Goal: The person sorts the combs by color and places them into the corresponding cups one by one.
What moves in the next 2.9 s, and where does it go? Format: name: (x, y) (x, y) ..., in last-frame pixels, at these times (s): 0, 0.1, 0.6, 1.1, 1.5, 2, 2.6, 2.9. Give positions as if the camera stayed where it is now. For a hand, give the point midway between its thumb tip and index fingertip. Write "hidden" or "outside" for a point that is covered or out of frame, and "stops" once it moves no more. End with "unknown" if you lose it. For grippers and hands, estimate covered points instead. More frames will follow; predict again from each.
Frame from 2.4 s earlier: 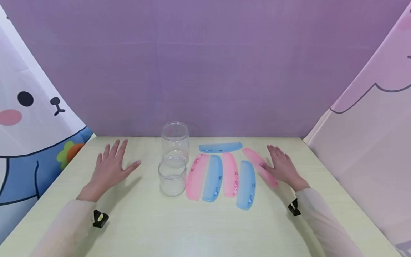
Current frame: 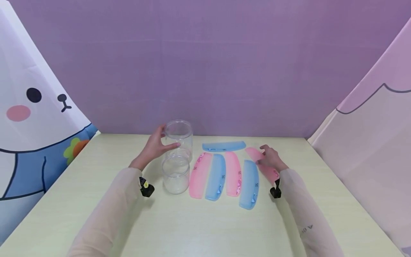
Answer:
pink plastic comb: (264, 166) (264, 166) (264, 165) (264, 163) (262, 157) (252, 148) (231, 140) (222, 135)
right hand: (258, 155) (258, 155) (260, 153) (261, 149) (260, 142) (250, 134) (232, 128) (225, 122)

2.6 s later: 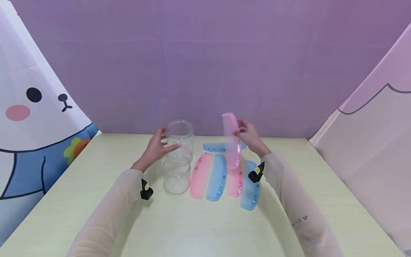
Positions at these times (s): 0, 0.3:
pink plastic comb: (232, 141) (223, 135)
right hand: (233, 128) (225, 121)

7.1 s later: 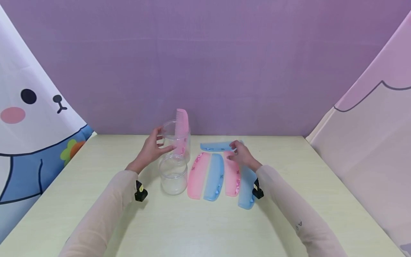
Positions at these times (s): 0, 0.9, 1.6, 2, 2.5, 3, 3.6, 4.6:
pink plastic comb: (232, 173) (232, 174) (232, 173) (232, 172) (232, 170) (232, 163) (228, 146) (214, 115)
right hand: (228, 151) (226, 157) (227, 155) (230, 154) (231, 150) (233, 141) (230, 125) (220, 96)

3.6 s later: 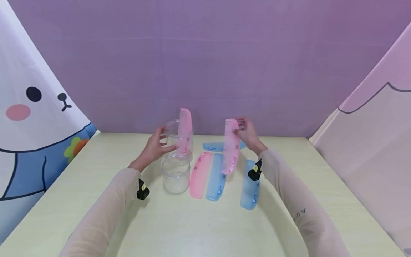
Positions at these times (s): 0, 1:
pink plastic comb: (231, 146) (217, 115)
right hand: (233, 125) (224, 96)

